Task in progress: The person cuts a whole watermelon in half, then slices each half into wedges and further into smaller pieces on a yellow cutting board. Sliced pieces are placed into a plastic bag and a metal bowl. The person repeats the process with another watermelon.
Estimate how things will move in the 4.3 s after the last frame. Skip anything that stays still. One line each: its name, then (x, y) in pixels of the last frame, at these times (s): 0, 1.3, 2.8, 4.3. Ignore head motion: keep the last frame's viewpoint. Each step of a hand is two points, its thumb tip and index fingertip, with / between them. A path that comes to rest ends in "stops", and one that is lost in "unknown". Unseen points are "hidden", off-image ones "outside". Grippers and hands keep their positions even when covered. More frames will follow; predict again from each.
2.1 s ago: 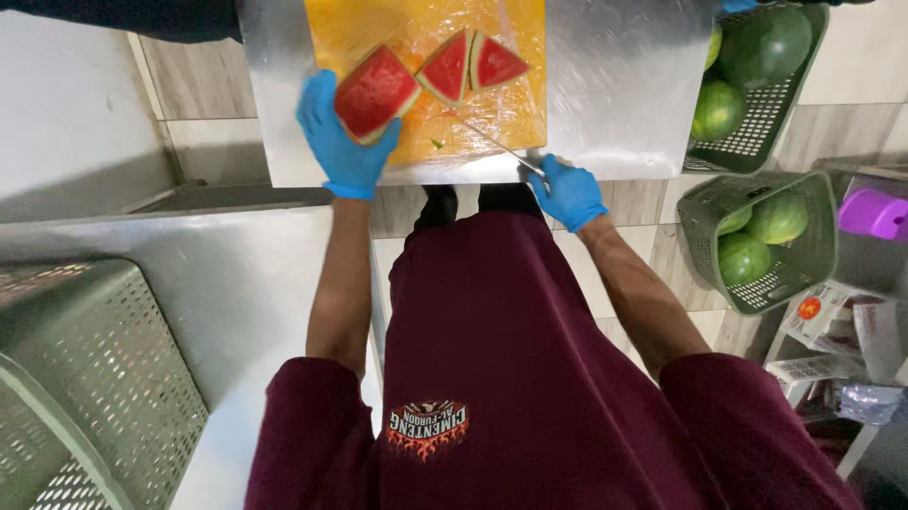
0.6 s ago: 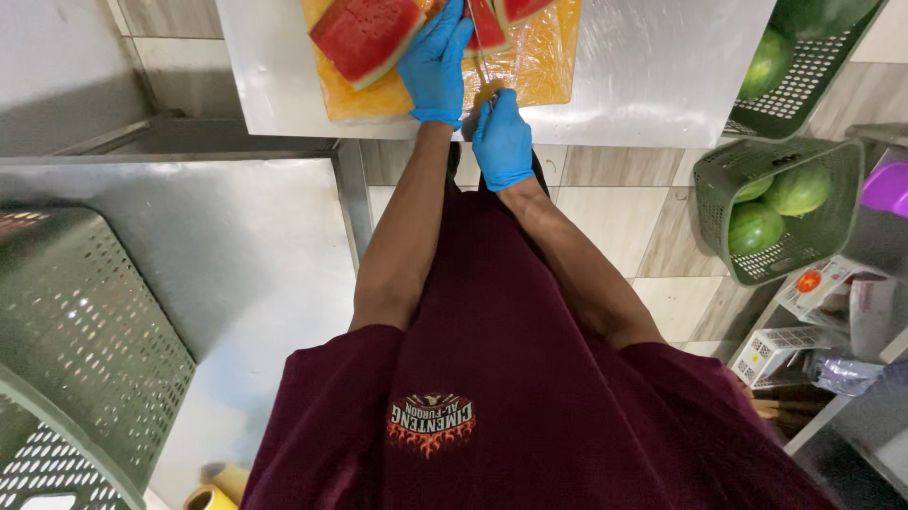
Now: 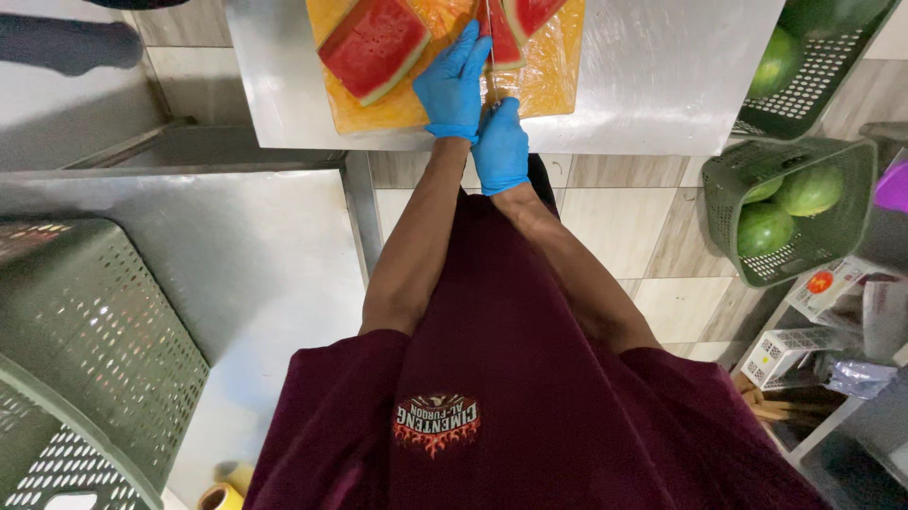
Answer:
red-handled knife: (492, 68) (492, 94) (495, 40) (598, 54)
triangular watermelon wedge: (499, 35) (479, 57) (471, 22) outside
triangular watermelon wedge: (535, 14) (535, 14) (535, 14) (537, 39)
left hand: (490, 27)/(473, 1) (480, 93)/(456, 70) (483, 33)/(451, 10) (535, 60)/(492, 22)
right hand: (478, 109)/(497, 101) (494, 119)/(516, 117) (501, 81)/(515, 58) (605, 108)/(611, 97)

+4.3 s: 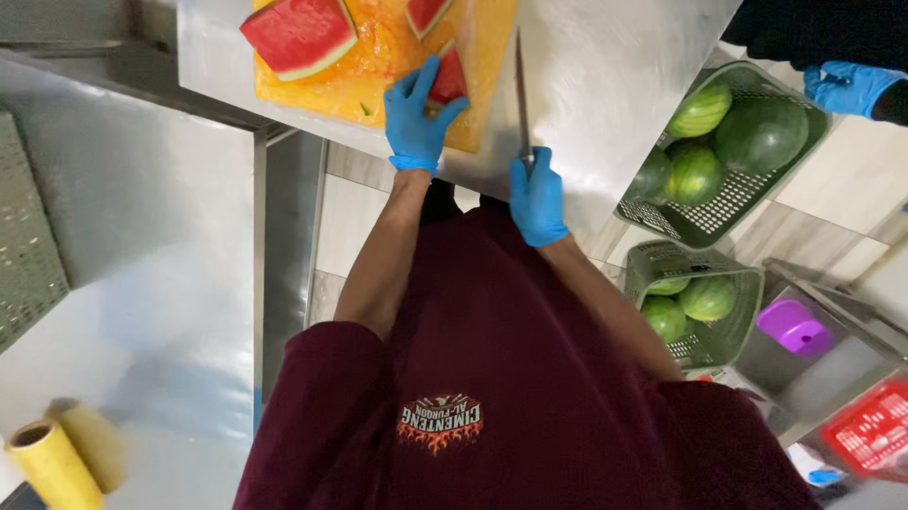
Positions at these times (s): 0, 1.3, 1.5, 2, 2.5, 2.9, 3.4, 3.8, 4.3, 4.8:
red-handled knife: (524, 113) (480, 106) (479, 101) (568, 132) (413, 57) (430, 97) (429, 123) stops
large watermelon chunk: (299, 34) (299, 34) (299, 34) (299, 34) (324, 36) (373, 86) (370, 92) stops
triangular watermelon wedge: (448, 76) (466, 68) (468, 62) (489, 21) stops
left hand: (467, 99)/(433, 52) (473, 75)/(459, 43) (476, 77)/(457, 37) (468, 57)/(448, 38) (343, 92)/outside (379, 129)/(353, 56) (381, 139)/(352, 65) stops
right hand: (519, 162)/(528, 154) (467, 134)/(484, 138) (467, 131)/(486, 125) (539, 161)/(547, 168) (426, 117)/(440, 105) (433, 147)/(447, 142) (430, 165)/(445, 164) stops

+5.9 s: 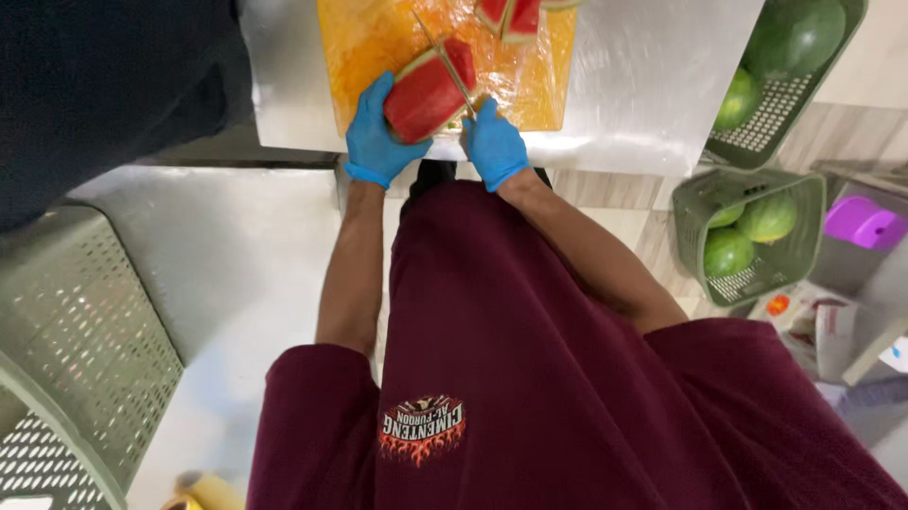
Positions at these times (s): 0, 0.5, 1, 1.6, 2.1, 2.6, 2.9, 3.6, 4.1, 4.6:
red-handled knife: (457, 79) (540, 43) (476, 104) (474, 101) (467, 87) (484, 70) (466, 78) (459, 84) (461, 81) (460, 97)
large watermelon chunk: (427, 92) (434, 76) (431, 83) (433, 89) (421, 74) (421, 62) (426, 67) (426, 75) (416, 78) (423, 71)
left hand: (433, 135)/(388, 67) (441, 116)/(401, 45) (435, 120)/(402, 56) (436, 126)/(402, 61) (425, 115)/(393, 38) (432, 104)/(388, 25) (436, 109)/(400, 26) (438, 108)/(397, 36) (429, 114)/(402, 39) (441, 109)/(396, 32)
right hand: (464, 125)/(483, 112) (539, 95)/(551, 86) (489, 155)/(502, 151) (479, 140)/(494, 133) (462, 122)/(489, 97) (483, 107)/(499, 98) (483, 134)/(497, 128) (475, 131)/(489, 123) (462, 110)/(478, 91) (476, 144)/(490, 138)

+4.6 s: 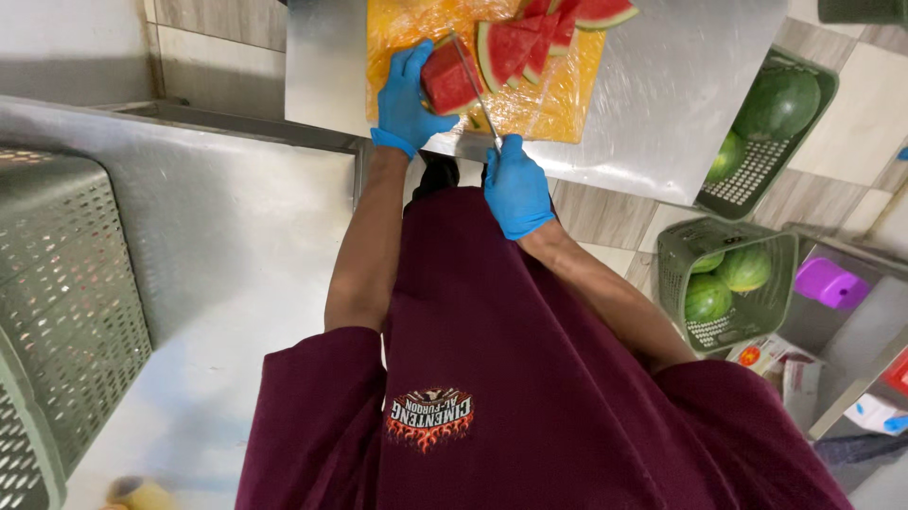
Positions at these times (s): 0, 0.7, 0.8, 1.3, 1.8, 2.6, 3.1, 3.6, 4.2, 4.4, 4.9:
red-handled knife: (482, 105) (480, 103) (476, 100) (466, 88) (474, 104) (474, 101) (459, 97) (469, 104) (466, 98) (464, 98) (457, 109)
right hand: (492, 152)/(506, 148) (490, 152)/(503, 149) (488, 152)/(501, 149) (472, 130)/(486, 115) (485, 156)/(499, 153) (485, 152)/(499, 150) (468, 133)/(483, 123) (481, 152)/(494, 142) (479, 148)/(493, 144) (476, 149)/(492, 146) (459, 139)/(476, 123)

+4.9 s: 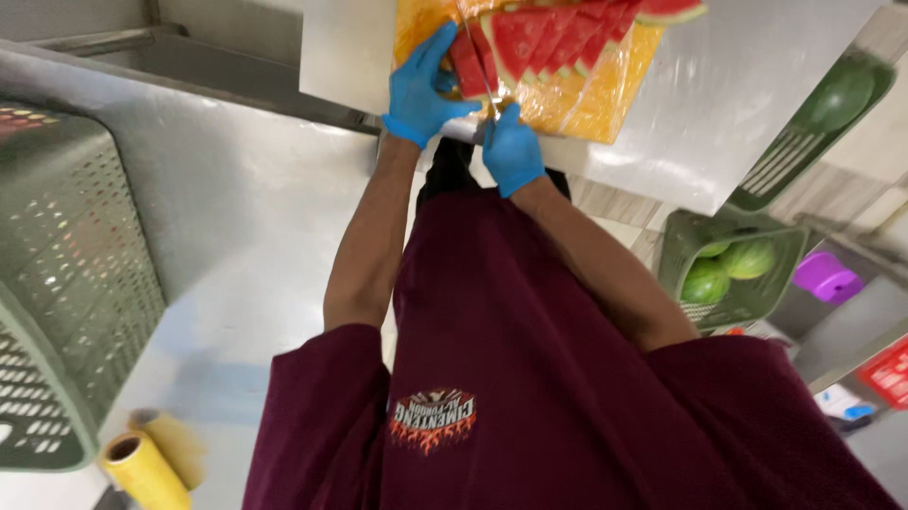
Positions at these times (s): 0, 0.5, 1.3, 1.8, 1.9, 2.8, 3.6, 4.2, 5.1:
red-handled knife: (487, 82) (488, 85) (484, 93) (481, 86) (482, 87) (474, 84) (477, 92) (540, 100) (786, 42)
large watermelon chunk: (470, 64) (468, 74) (465, 72) (464, 71) (463, 71) (460, 74) (457, 66) (465, 54) (538, 41)
left hand: (486, 98)/(457, 10) (490, 90)/outside (498, 84)/(466, 0) (496, 84)/(465, 0) (494, 84)/(464, 0) (495, 88)/(454, 0) (482, 100)/(463, 19) (473, 87)/outside (508, 86)/(406, 4)
right hand: (485, 115)/(505, 100) (487, 106)/(509, 92) (500, 123)/(516, 116) (500, 125)/(516, 118) (500, 124)/(515, 120) (493, 122)/(509, 117) (487, 124)/(508, 118) (549, 134)/(562, 126) outside

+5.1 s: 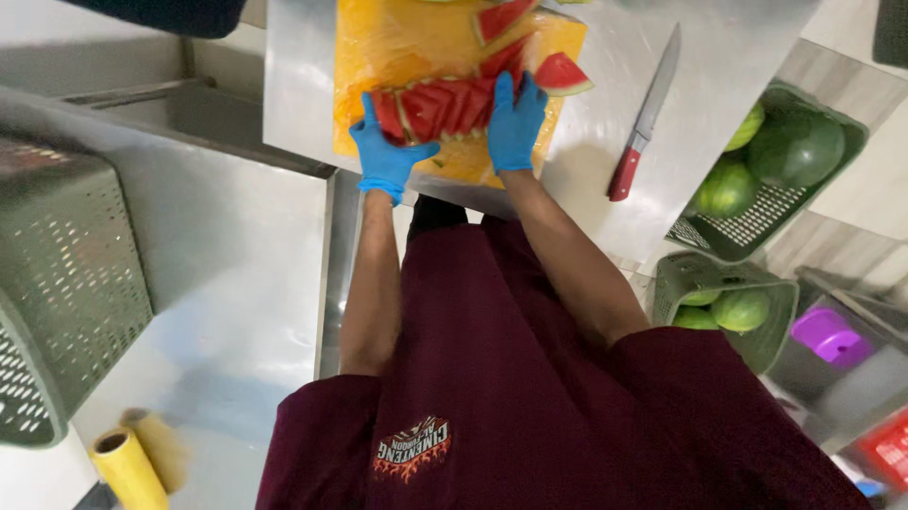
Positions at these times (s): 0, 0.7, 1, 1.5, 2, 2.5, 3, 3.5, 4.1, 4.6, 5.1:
large watermelon chunk: (437, 111) (421, 128) (424, 128) (448, 83) stops
small watermelon slice: hidden hidden hidden hidden (403, 139) outside hidden hidden hidden hidden hidden
small watermelon slice: hidden hidden hidden hidden (442, 168) outside hidden hidden hidden hidden hidden
small watermelon slice: hidden hidden hidden hidden hidden hidden hidden hidden (487, 49) outside hidden
left hand: (448, 141)/(358, 74) (395, 64)/(409, 57) (402, 85)/(413, 82) (414, 56)/(437, 50) (401, 109)/(422, 107) outside outside (445, 7)/outside outside (445, 5)/(397, 16) (433, 19)/(412, 18)
right hand: (500, 58)/(527, 49) (491, 124)/(462, 113) (489, 132)/(467, 123) (496, 90)/(475, 83) (463, 155)/(451, 149) outside outside (514, 47)/outside (488, 61)/(476, 20) (538, 8)/outside outside

